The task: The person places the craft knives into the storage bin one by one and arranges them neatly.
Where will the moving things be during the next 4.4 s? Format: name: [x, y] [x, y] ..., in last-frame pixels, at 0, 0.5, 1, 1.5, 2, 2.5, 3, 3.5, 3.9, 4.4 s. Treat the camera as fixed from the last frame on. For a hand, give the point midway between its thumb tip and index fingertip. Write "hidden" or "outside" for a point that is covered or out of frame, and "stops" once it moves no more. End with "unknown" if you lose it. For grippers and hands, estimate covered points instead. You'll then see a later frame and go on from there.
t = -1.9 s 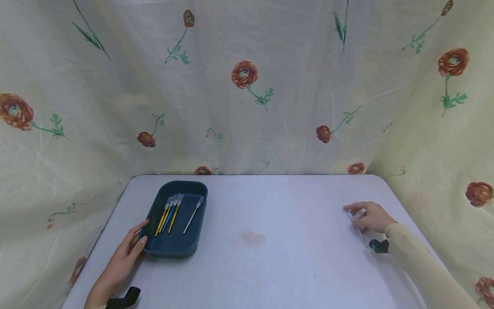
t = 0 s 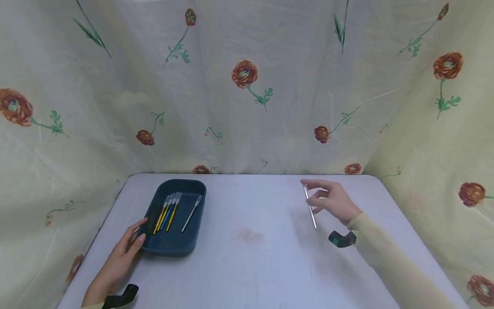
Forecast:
silver craft knife: [310, 207] [276, 204] [247, 202] [219, 204] [190, 202] [175, 205] [172, 214] stops
right hand: [305, 189] [275, 187] [247, 187] [223, 188] [198, 187] [185, 190] [182, 195] stops

